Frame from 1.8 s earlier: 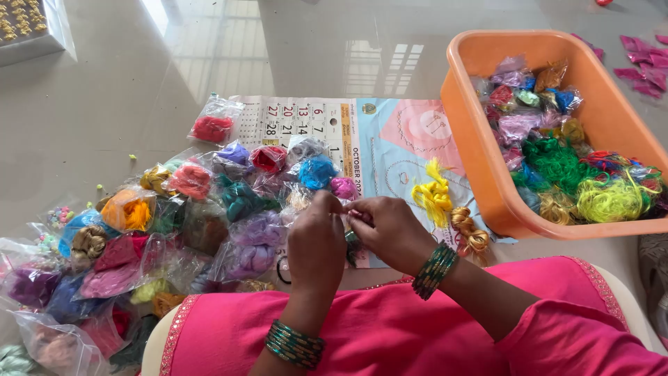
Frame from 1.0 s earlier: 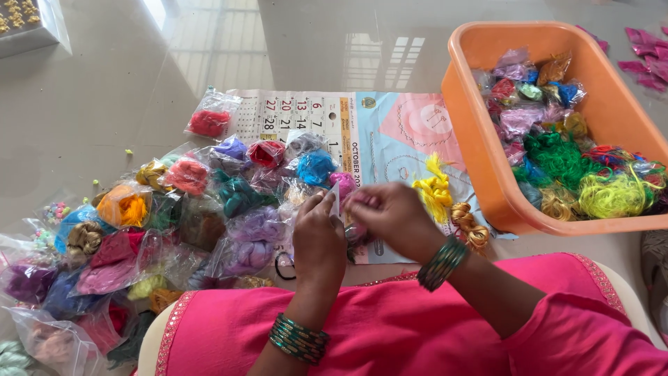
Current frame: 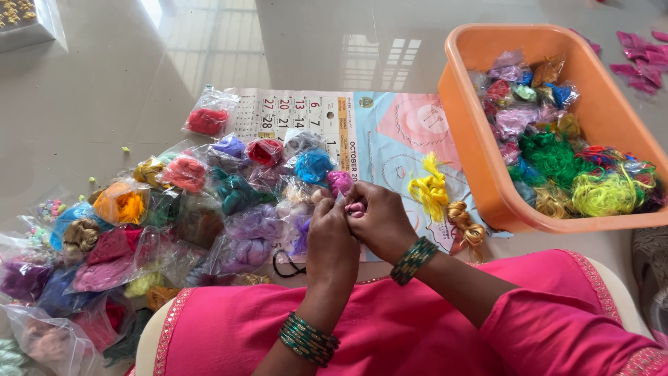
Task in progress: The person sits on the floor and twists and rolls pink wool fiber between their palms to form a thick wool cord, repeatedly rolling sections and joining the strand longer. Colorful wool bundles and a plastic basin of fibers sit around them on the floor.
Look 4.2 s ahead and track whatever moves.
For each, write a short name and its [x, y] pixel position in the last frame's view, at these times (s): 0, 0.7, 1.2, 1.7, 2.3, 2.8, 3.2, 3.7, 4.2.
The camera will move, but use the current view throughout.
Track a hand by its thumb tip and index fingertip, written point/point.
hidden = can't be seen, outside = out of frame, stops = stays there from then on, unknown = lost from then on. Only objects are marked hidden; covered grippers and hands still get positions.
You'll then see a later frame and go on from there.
pink thread bundle: [356, 209] [348, 210] [352, 203] hidden hidden hidden hidden hidden [239, 256]
small clear plastic bag: [342, 204] [343, 209] [347, 205] [347, 209] [346, 215] [348, 213] [339, 220] [328, 228] [237, 257]
left hand: [346, 224]/[346, 206] [340, 217]/[338, 204] [347, 218]/[340, 193] [355, 219]/[350, 190] [347, 215]/[346, 197] [345, 225]/[350, 211] [338, 230]/[344, 221] [333, 232]/[334, 216] [214, 245]/[225, 238]
right hand: [344, 210]/[348, 204] [337, 214]/[350, 207] [346, 208]/[352, 200] [354, 199]/[363, 190] [347, 205]/[351, 196] [364, 237]/[354, 231] [350, 244]/[343, 230] [337, 257]/[326, 230] [530, 119]/[525, 117]

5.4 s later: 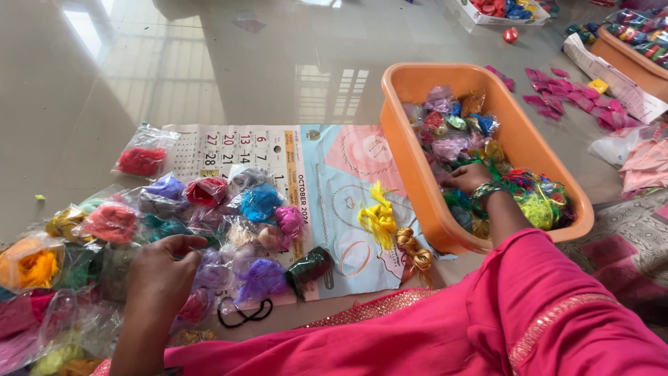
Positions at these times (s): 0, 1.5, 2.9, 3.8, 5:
yellow thread bundle: [378, 218] [383, 221] [368, 263] [347, 255] [316, 258]
small clear plastic bag: hidden [292, 231] [296, 228] [308, 232] [299, 246]
green thread strand: hidden [440, 207] [419, 250] stops
left hand: [196, 254]/[202, 243] [275, 227]/[278, 228] [284, 234]/[280, 232] [291, 239]/[285, 232] [299, 248]/[300, 225]
right hand: [445, 183]/[451, 179] [373, 224]/[387, 198] [338, 221]/[338, 244] [317, 236]/[331, 245] [308, 228]/[303, 239]

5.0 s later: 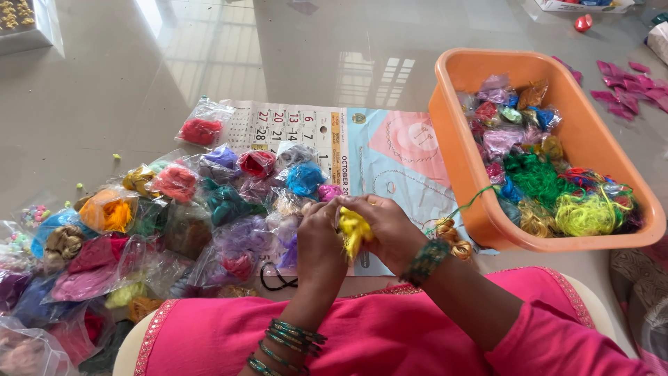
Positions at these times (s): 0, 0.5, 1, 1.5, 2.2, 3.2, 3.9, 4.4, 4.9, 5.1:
yellow thread bundle: [353, 229] [353, 220] [354, 210] [342, 216] [343, 223] [346, 212] [249, 219] [242, 199] stops
small clear plastic bag: [338, 216] [344, 221] [345, 225] [337, 219] [340, 218] [345, 218] [250, 220] [245, 199] stops
left hand: [338, 218]/[340, 197] [346, 224]/[338, 193] [344, 223]/[341, 195] [341, 220]/[337, 203] [339, 218]/[340, 199] [335, 228]/[343, 202] [241, 214]/[246, 195] [246, 205]/[242, 194] [257, 200]/[245, 193] [256, 203]/[244, 196]
right hand: [349, 199]/[342, 209] [346, 222]/[337, 221] [344, 216]/[350, 202] [345, 228]/[338, 218] [339, 212]/[336, 206] [343, 249]/[337, 233] [419, 183]/[405, 182] unknown

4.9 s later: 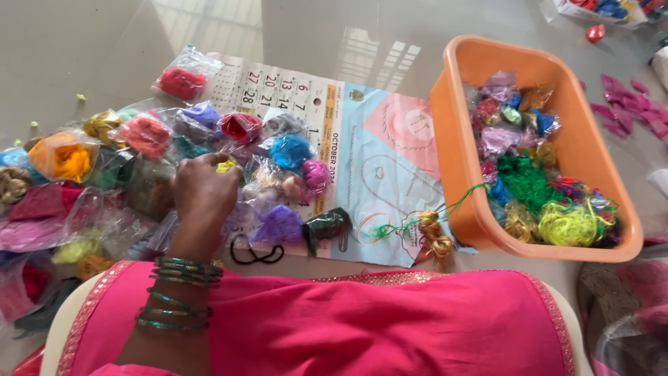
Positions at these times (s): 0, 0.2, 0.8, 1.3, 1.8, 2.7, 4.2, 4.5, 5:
left hand: [238, 170]/[225, 160] [236, 172]/[224, 163] [235, 170]/[221, 159] [261, 167]/[246, 150] [276, 179]/[265, 160] [280, 187]/[269, 171] [322, 189]/[324, 190] [325, 194]/[315, 199] [324, 181]/[322, 177]

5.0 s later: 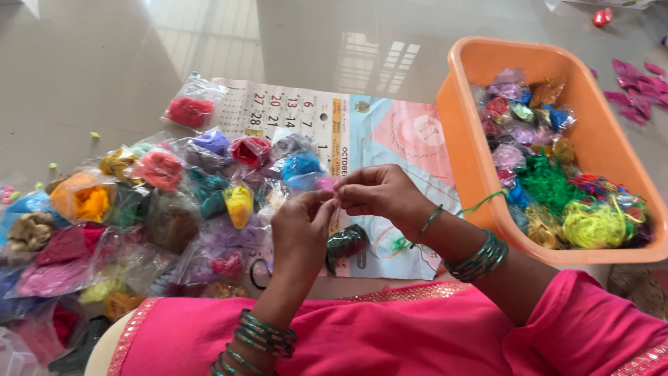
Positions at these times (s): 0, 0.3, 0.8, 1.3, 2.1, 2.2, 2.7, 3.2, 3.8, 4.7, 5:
small clear plastic bag: [331, 194] [336, 196] [332, 203] [341, 204] [329, 201] [326, 201] [325, 194] [320, 193] [323, 191] [323, 189] [335, 198]
left hand: [334, 200]/[332, 196] [337, 204]/[330, 194] [329, 196]/[332, 199] [328, 198]/[336, 199] [320, 190]/[328, 195] stops
right hand: [345, 188]/[337, 191] [347, 186]/[339, 180] [342, 191]/[335, 194] [346, 187]/[335, 195] [334, 215]/[319, 194] [332, 219]/[315, 195] [339, 209]/[322, 187] [335, 217]/[316, 185] [336, 205]/[319, 186] [335, 199]/[332, 195] [340, 189]/[336, 199]

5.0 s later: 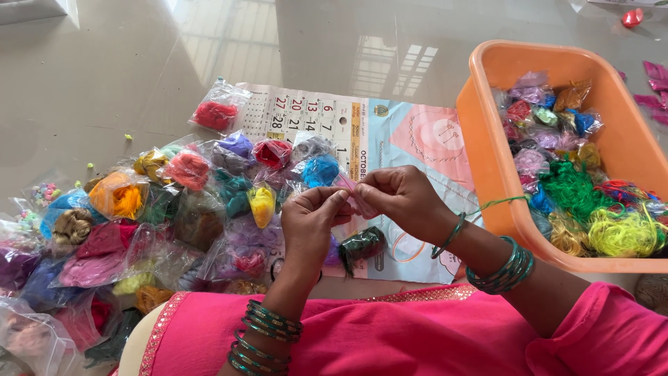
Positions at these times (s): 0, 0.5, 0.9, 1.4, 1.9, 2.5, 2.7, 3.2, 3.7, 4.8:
golden thread bundle: hidden hidden hidden hidden hidden hidden [472, 262] [467, 265] [352, 216] [342, 205]
small clear plastic bag: [355, 198] [356, 205] [356, 202] [355, 200] [351, 201] [356, 194] [344, 194] [309, 191] [327, 203] [331, 201]
left hand: [341, 192]/[348, 193] [342, 195]/[347, 191] [353, 196]/[353, 193] [353, 204]/[353, 208] [340, 195]/[329, 202] [346, 203]/[348, 189] [342, 202]/[342, 185] [301, 204]/[305, 189] [324, 211]/[326, 197] [332, 217]/[333, 205]
right hand: [360, 190]/[355, 199] [367, 183]/[356, 193] [363, 191]/[357, 199] [362, 200]/[359, 208] [356, 206]/[361, 217] [365, 198]/[365, 209] [384, 193]/[379, 203] [446, 247]/[452, 236] [374, 223]/[368, 213] [340, 213]/[347, 203]

